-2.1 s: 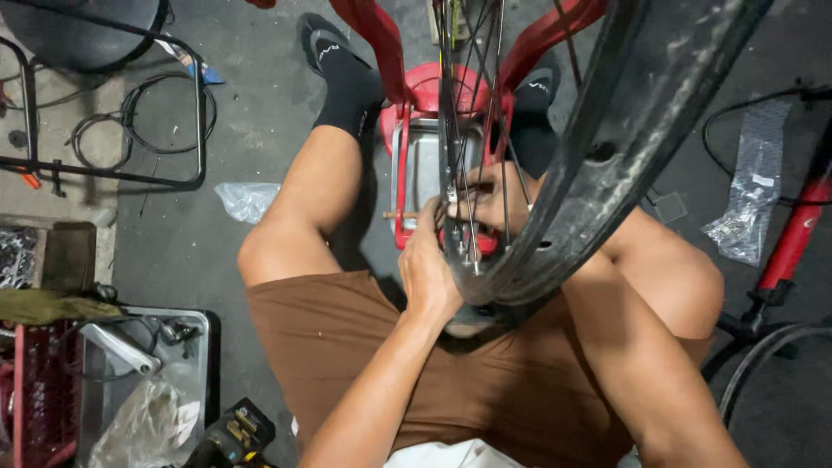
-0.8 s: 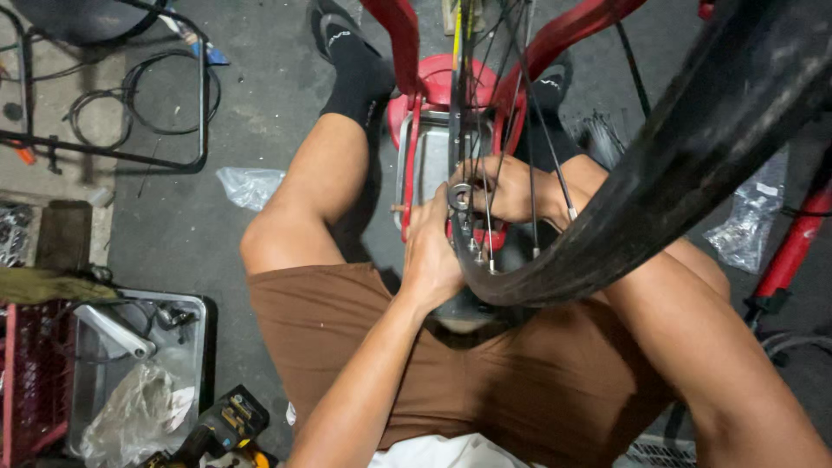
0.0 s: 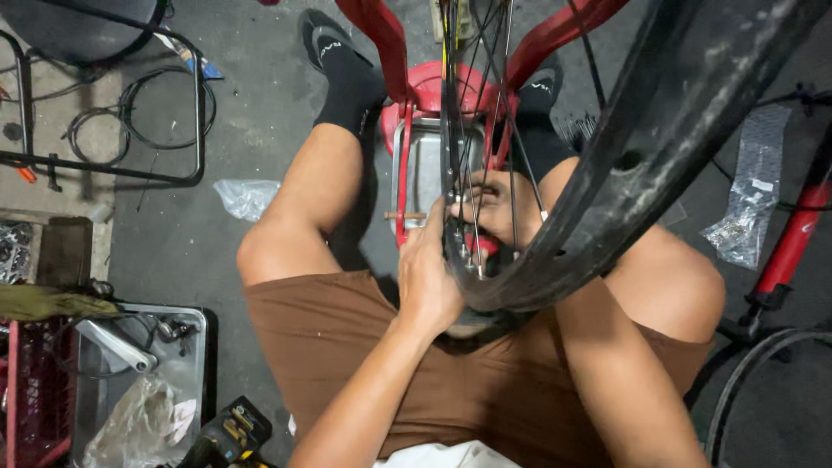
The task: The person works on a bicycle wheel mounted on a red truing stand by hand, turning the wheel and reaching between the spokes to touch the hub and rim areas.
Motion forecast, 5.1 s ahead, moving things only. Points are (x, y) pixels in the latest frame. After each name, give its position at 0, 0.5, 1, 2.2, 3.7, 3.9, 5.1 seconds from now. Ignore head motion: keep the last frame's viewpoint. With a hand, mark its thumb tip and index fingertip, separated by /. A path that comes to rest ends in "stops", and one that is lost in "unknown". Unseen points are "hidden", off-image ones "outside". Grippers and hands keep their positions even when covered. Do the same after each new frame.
black spoked bicycle wheel: (572, 156) (495, 138) (342, 114) (328, 105) (589, 153) (595, 156) (562, 151)
small metal spoke wrench: (459, 199) (468, 192) (478, 186) (482, 183) hidden hidden (444, 196)
left hand: (474, 246)/(439, 193) (427, 148)/(421, 117) (436, 142)/(425, 93) (435, 151)/(431, 107) (465, 161)/(459, 130) (461, 162)/(451, 130) (474, 247)/(442, 179)
right hand: (454, 211)/(451, 191) (483, 207)/(483, 176) (473, 201)/(472, 181) (475, 198)/(476, 179) (454, 193)/(451, 167) (445, 198)/(438, 174) (459, 199)/(448, 193)

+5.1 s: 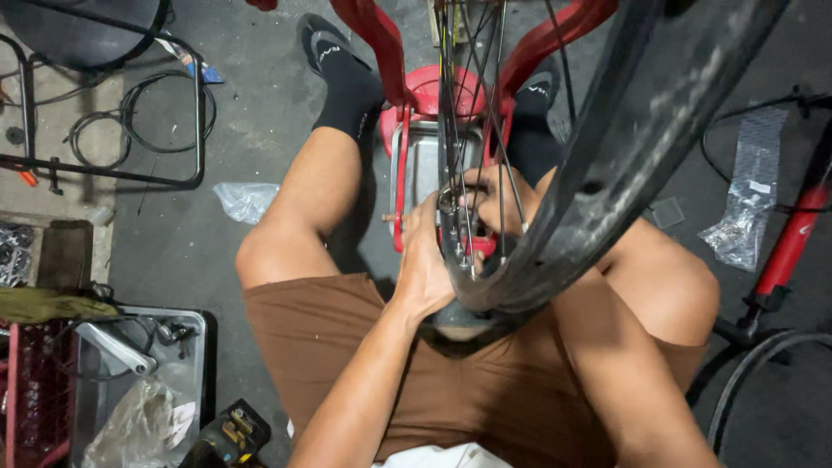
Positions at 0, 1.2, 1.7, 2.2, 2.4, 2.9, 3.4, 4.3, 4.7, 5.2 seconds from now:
black spoked bicycle wheel: (566, 156) (529, 155) (562, 155) (584, 153) (584, 151) (579, 151) (553, 148) (400, 140) stops
small metal spoke wrench: (447, 200) hidden (451, 196) (460, 191) (461, 186) (464, 174) (471, 179) (483, 189) (483, 187) hidden
left hand: (478, 252)/(446, 184) (461, 238)/(434, 192) (469, 238)/(428, 184) (467, 234)/(451, 198) (470, 233)/(443, 197) (470, 242)/(448, 196) (451, 156)/(431, 112) (427, 192)/(427, 157) (417, 199)/(419, 169) (392, 192)/(409, 185)
right hand: (462, 203)/(450, 196) (485, 207)/(468, 190) (453, 207)/(455, 189) (459, 193)/(462, 189) (451, 196)/(459, 192) (464, 196)/(455, 180) (466, 220)/(465, 196) (474, 207)/(478, 184) (475, 204)/(479, 185) (459, 192)/(454, 187)

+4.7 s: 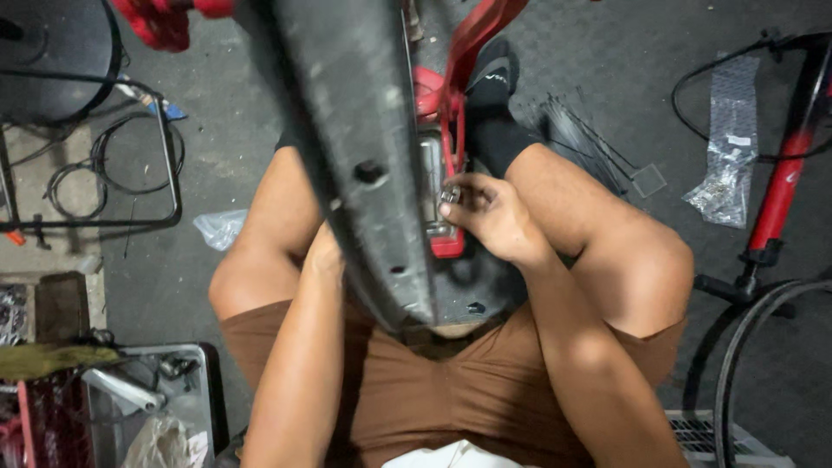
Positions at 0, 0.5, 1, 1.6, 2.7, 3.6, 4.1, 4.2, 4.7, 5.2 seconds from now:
black spoked bicycle wheel: (364, 162) (367, 164) (408, 162) (462, 160) (470, 154) (411, 152) (432, 155) (421, 156) (448, 155) (405, 147)
left hand: (384, 215)/(385, 185) (365, 209)/(383, 200) (411, 235)/(404, 201) (434, 244)/(404, 206) (438, 273)/(399, 203) (403, 235)/(404, 211) (440, 256)/(427, 235) (442, 260)/(429, 240) (433, 241)/(412, 209) (389, 223)/(392, 199)
right hand: (445, 213)/(447, 193) (430, 202)/(424, 198) (427, 196)/(425, 198) (429, 190)/(425, 190) (455, 153)/(451, 153) (430, 202)/(428, 194) (434, 205)/(427, 187) (428, 204)/(423, 187) (444, 205)/(435, 194) (426, 223)/(423, 197)

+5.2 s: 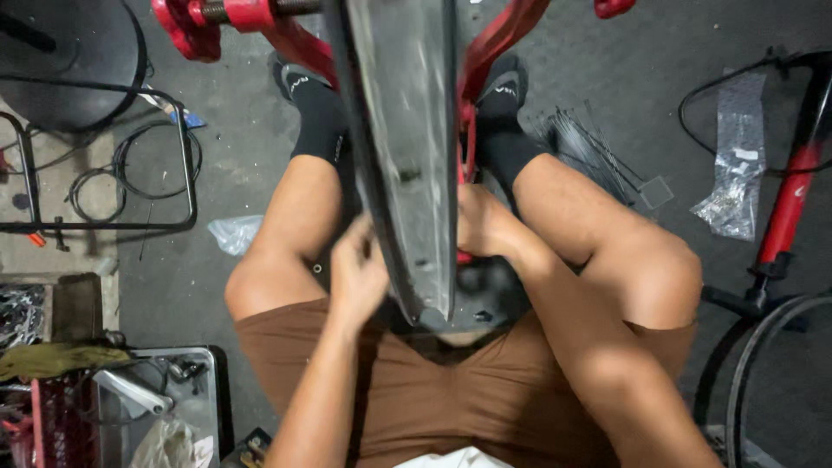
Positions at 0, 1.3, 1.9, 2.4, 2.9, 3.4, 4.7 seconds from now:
black spoked bicycle wheel: (403, 156) (313, 158) (322, 160) (358, 164) (408, 166) (406, 152) (375, 159)
left hand: (390, 230)/(393, 207) (376, 184)/(389, 169) (391, 184)/(388, 159) (394, 223)/(393, 198) (449, 296)/(448, 250) (420, 257)/(417, 240) (446, 276)/(434, 262)
right hand: (427, 229)/(423, 203) (434, 218)/(436, 199) (419, 227)/(416, 204) (410, 222)/(407, 216) (421, 227)/(413, 209) (424, 221)/(423, 196) (428, 185)/(428, 173)

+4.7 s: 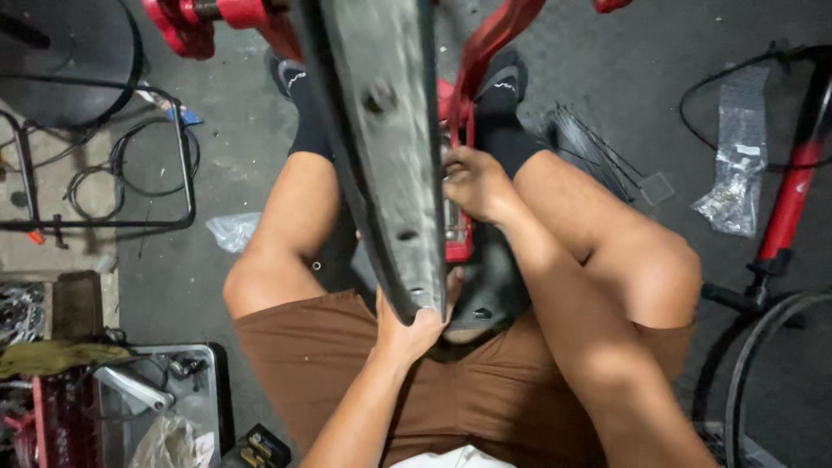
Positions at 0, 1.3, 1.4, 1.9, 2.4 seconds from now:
black spoked bicycle wheel: (390, 159) (441, 182) (458, 184) (439, 183) (490, 174)
left hand: (456, 276)/(444, 262) (449, 309)/(409, 249) (448, 298)/(413, 237) (441, 265)/(414, 224) (445, 267)/(414, 230)
right hand: (438, 187)/(439, 175) (512, 319)/(486, 280) (502, 330)/(474, 292) (487, 358)/(456, 311) (479, 228)/(456, 217)

